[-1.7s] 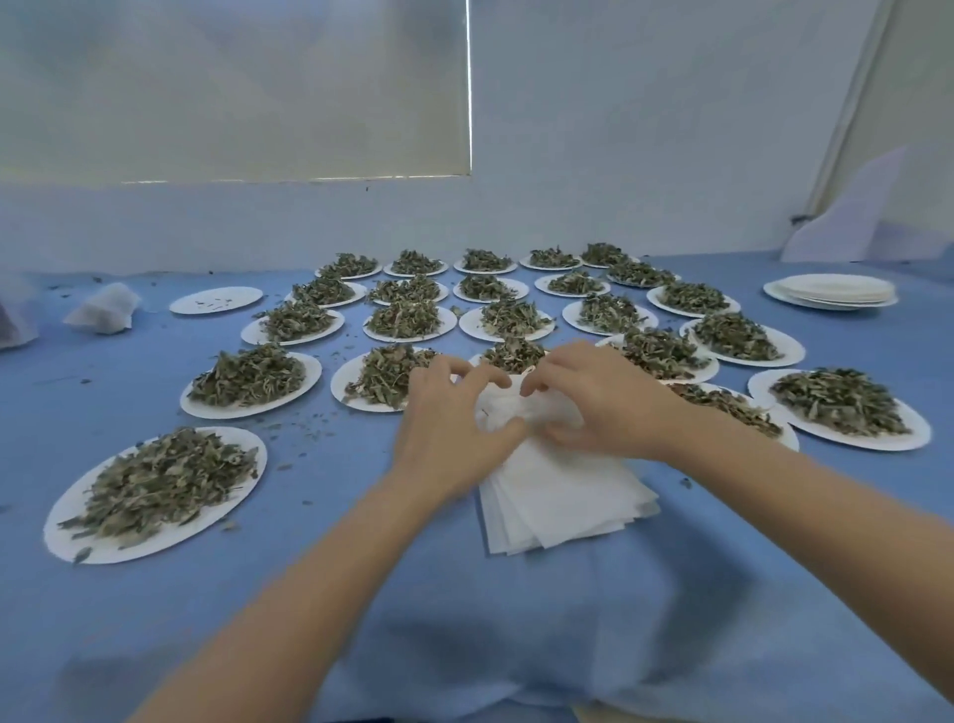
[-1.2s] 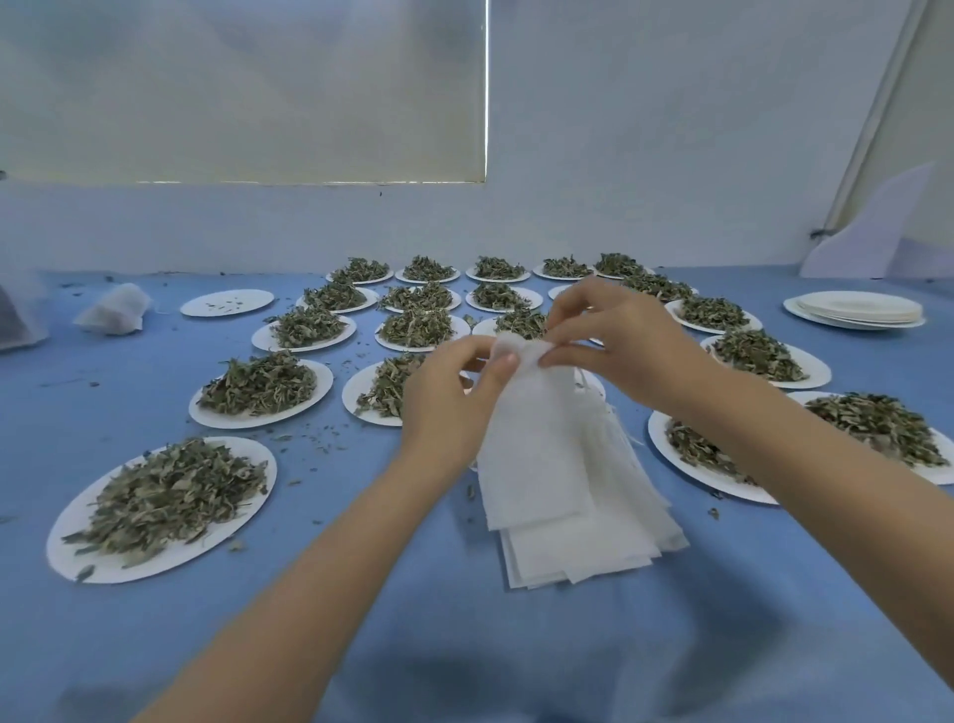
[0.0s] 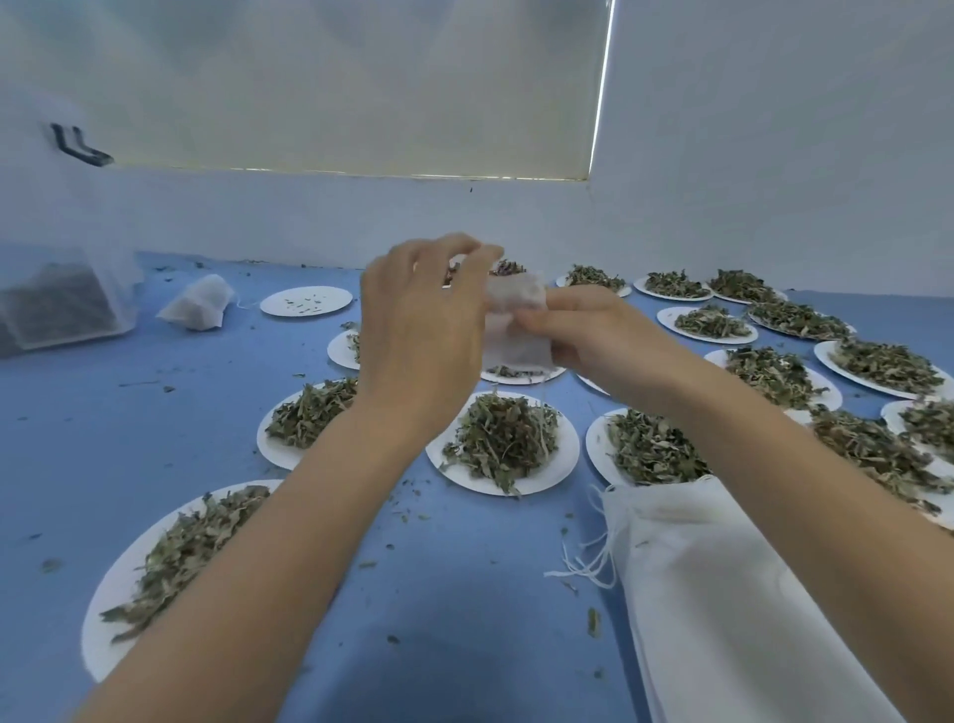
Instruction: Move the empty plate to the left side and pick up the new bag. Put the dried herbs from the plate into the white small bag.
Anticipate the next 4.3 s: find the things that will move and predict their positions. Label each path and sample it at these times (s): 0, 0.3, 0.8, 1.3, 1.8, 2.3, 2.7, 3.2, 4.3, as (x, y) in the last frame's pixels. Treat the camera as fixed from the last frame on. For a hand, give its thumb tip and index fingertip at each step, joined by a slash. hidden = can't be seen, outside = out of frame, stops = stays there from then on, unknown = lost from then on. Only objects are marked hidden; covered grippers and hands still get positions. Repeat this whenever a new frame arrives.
small white drawstring bag: (511, 322) (407, 322) (521, 393) (188, 427) (129, 461) (157, 457) (137, 460) (148, 460) (145, 459)
pile of dried herbs: (186, 555) (186, 555) (186, 555) (186, 555) (186, 555) (208, 570) (188, 459) (185, 467) (212, 580)
left hand: (475, 297)/(492, 260) (537, 394)/(520, 276) (485, 412)/(501, 350) (189, 467)/(184, 376) (154, 489)/(163, 410) (170, 485)/(194, 421) (165, 478)/(194, 415) (182, 470)/(201, 411) (200, 466)/(188, 397)
right hand: (510, 315)/(483, 329) (521, 341)/(475, 303) (499, 304)/(437, 350) (248, 392)/(235, 394) (203, 532)/(223, 491) (225, 498)/(227, 486) (189, 450)/(184, 433) (155, 451)/(168, 425) (198, 461)/(171, 463)

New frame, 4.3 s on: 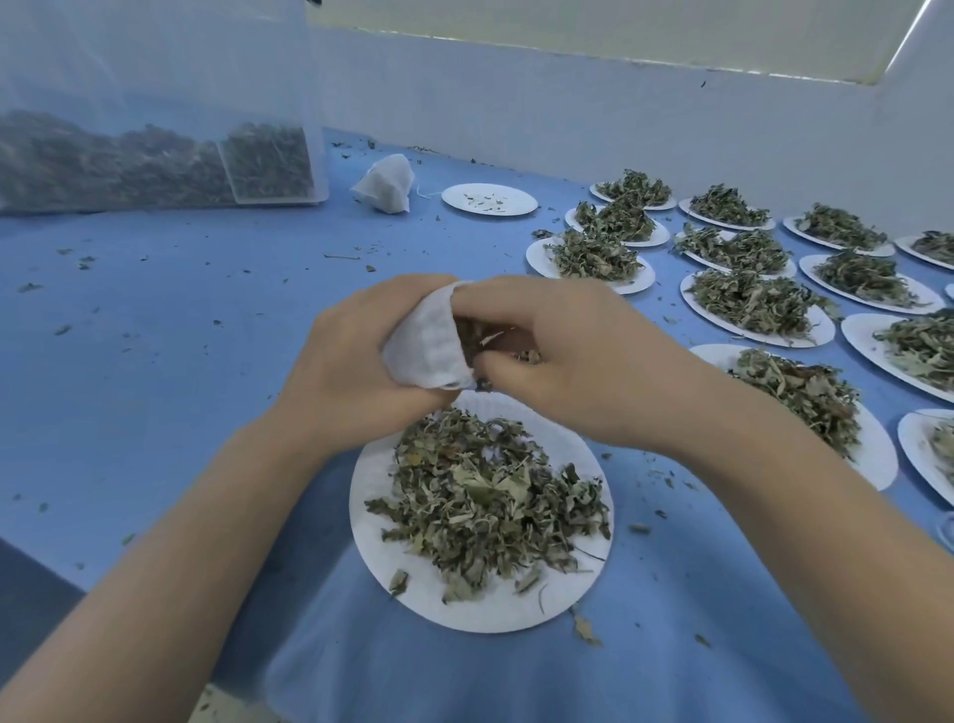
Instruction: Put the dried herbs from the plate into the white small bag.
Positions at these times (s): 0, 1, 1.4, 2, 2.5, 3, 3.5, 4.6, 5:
small white drawstring bag: (426, 343) (428, 338) (416, 335) (387, 312) (399, 327) (422, 338) (408, 349) (415, 330) (387, 307)
pile of dried herbs: (484, 499) (484, 499) (484, 499) (483, 501) (499, 327) (489, 507) stops
left hand: (469, 365)/(465, 278) (452, 361)/(463, 288) (442, 362)/(450, 286) (376, 349)/(389, 303) (390, 360)/(416, 311) (456, 361)/(442, 295) (450, 363)/(460, 300) (413, 365)/(429, 324) (394, 340)/(398, 299)
right hand: (480, 359)/(445, 354) (453, 323)/(432, 334) (444, 356)/(417, 353) (415, 431)/(420, 407) (469, 326)/(453, 306) (446, 343)/(440, 322) (449, 340)/(460, 383) (483, 387)/(442, 394) (482, 417)/(448, 439)

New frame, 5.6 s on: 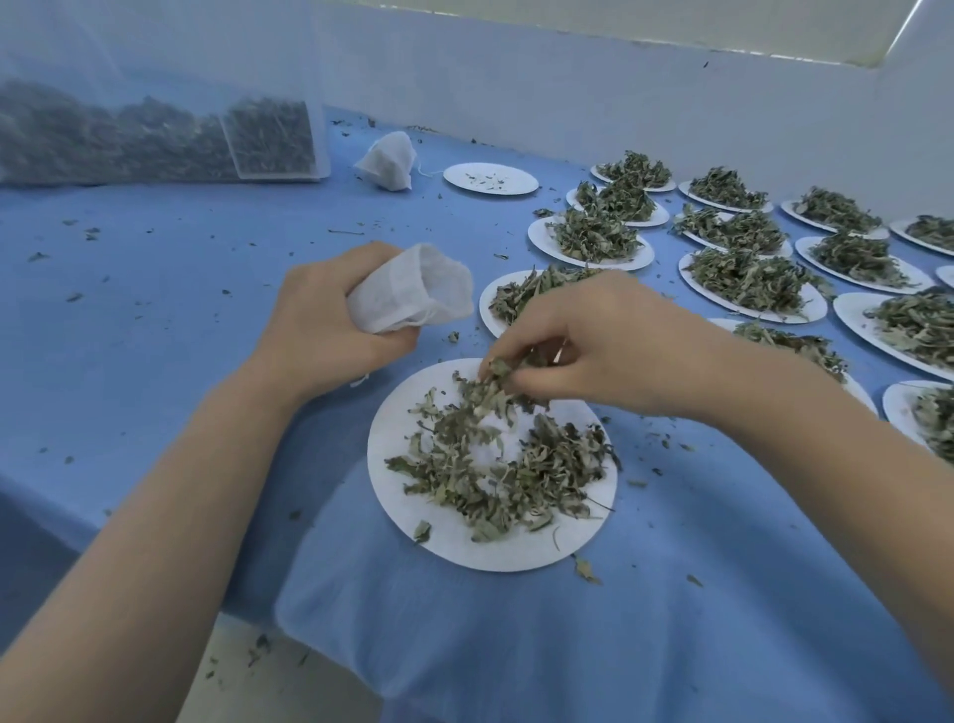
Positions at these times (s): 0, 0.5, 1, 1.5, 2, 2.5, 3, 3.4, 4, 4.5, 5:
small white drawstring bag: (408, 291) (434, 316) (427, 312) (434, 310) (427, 325) (426, 320) (394, 321) (391, 328) (387, 326) (431, 331) (439, 328)
pile of dried herbs: (499, 391) (494, 266) (486, 304) (506, 468) (506, 468) (506, 468) (506, 468) (480, 459) (476, 362) (552, 475) (552, 475)
left hand: (413, 321)/(422, 277) (440, 354)/(456, 285) (462, 342)/(462, 271) (477, 337)/(473, 274) (478, 350)/(475, 274) (467, 336)/(464, 284) (405, 354)/(405, 288) (413, 358)/(405, 295) (400, 360)/(402, 297) (453, 365)/(453, 284) (471, 363)/(456, 310)
right hand: (499, 379)/(474, 371) (514, 251)/(484, 229) (485, 290)/(453, 280) (491, 304)/(440, 301) (457, 357)/(437, 363) (442, 314)/(398, 321) (468, 373)/(456, 367) (432, 493)/(415, 412) (485, 363)/(460, 361) (456, 324)/(421, 311) (458, 312)/(420, 295)

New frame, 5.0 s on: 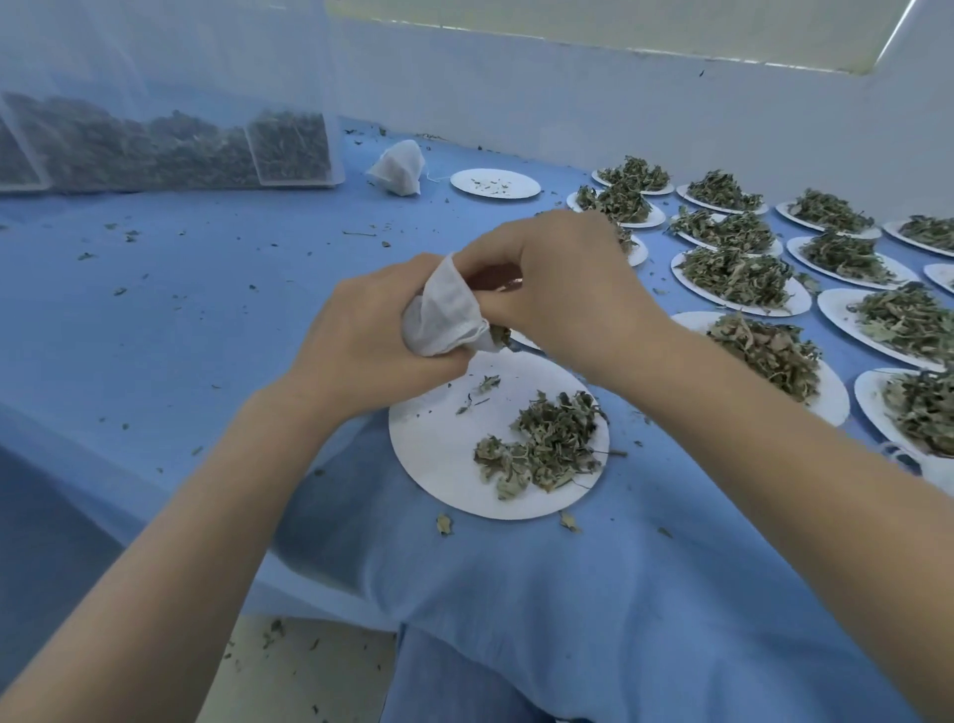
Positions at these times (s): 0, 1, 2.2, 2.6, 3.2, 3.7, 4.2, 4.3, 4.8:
small white drawstring bag: (443, 313) (456, 312) (465, 338) (472, 321) (454, 322) (449, 328) (461, 343) (457, 338) (463, 330)
pile of dried herbs: (541, 441) (541, 441) (550, 336) (511, 446) (511, 446) (522, 420) (513, 364) (506, 326) (502, 468)
left hand: (470, 343)/(458, 299) (499, 339)/(497, 292) (463, 379)/(481, 307) (498, 364)/(493, 291) (480, 362)/(473, 295) (469, 366)/(459, 294) (481, 379)/(484, 314) (495, 377)/(489, 320) (501, 360)/(483, 313)
right hand: (459, 298)/(426, 284) (478, 304)/(451, 336) (547, 327)/(538, 327) (490, 305)/(472, 285) (525, 300)/(482, 288) (503, 415)/(486, 405) (480, 339)/(452, 330) (471, 334)/(436, 321) (479, 319)/(456, 316)

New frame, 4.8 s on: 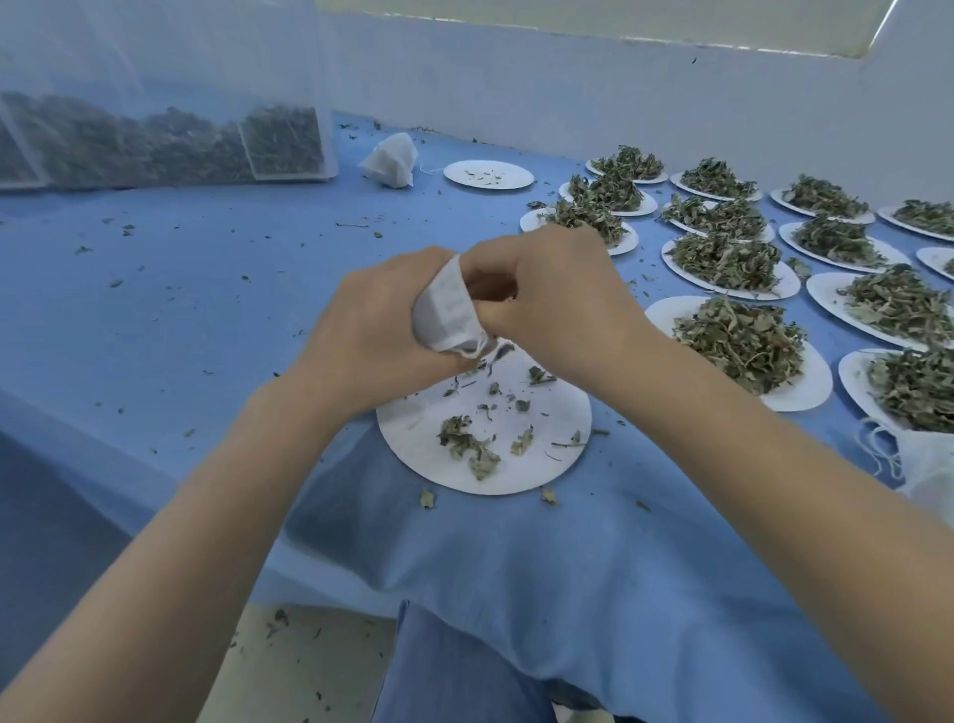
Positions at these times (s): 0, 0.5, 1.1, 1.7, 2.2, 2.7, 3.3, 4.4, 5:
small white drawstring bag: (446, 312) (454, 316) (433, 306) (429, 302) (437, 311) (438, 316) (417, 306) (429, 325) (432, 298)
pile of dried herbs: (471, 444) (471, 444) (471, 444) (471, 444) (471, 444) (471, 444) (464, 432) (510, 311) hidden
left hand: (483, 341)/(465, 295) (502, 342)/(481, 309) (448, 340)/(458, 282) (433, 335)/(431, 272) (442, 342)/(445, 281) (438, 346)/(443, 286) (431, 339)/(425, 292) (429, 358)/(438, 297) (482, 320)/(457, 278)
right hand: (460, 300)/(438, 298) (456, 318)/(432, 321) (459, 301)/(430, 311) (526, 353)/(475, 356) (529, 380)/(485, 385) (530, 397)/(493, 420) (434, 456)/(421, 424) (498, 315)/(487, 311) (434, 294)/(427, 322)

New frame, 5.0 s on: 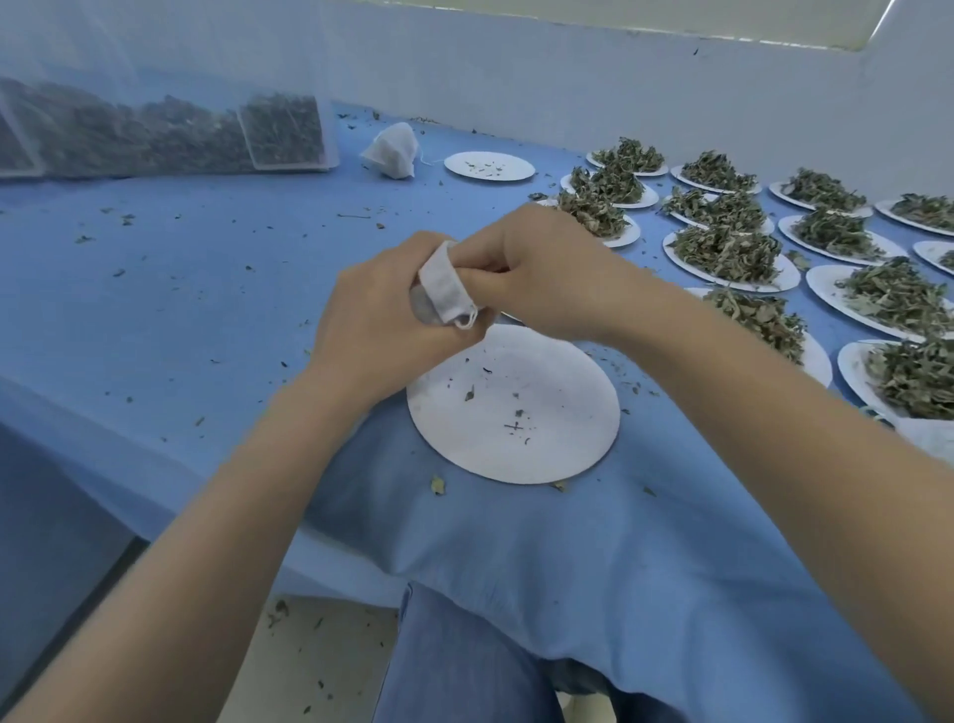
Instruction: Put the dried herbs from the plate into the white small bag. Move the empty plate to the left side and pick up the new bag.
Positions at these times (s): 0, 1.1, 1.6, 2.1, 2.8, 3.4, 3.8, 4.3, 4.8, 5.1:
small white drawstring bag: (441, 288) (432, 303) (425, 280) (420, 76) (420, 154) stops
white paper plate: (513, 404) (507, 408) (496, 367) (502, 131) (488, 146) (496, 163) stops
small white drawstring bag: (930, 440) (930, 440) (930, 440) (930, 440) (930, 440) (930, 440) (930, 440) outside hidden hidden
left hand: (491, 309)/(466, 267) (432, 342)/(421, 267) (434, 318)/(413, 253) (435, 116)/(397, 67) (421, 163)/(385, 132) (487, 138)/(470, 112) (808, 197)/(819, 161) outside outside outside
right hand: (443, 283)/(437, 311) (477, 464)/(549, 313) (466, 435)/(552, 284) (473, 183)/(543, 115) (460, 159)/(519, 140) (490, 173)/(526, 145) (764, 258)/(770, 185) outside outside outside

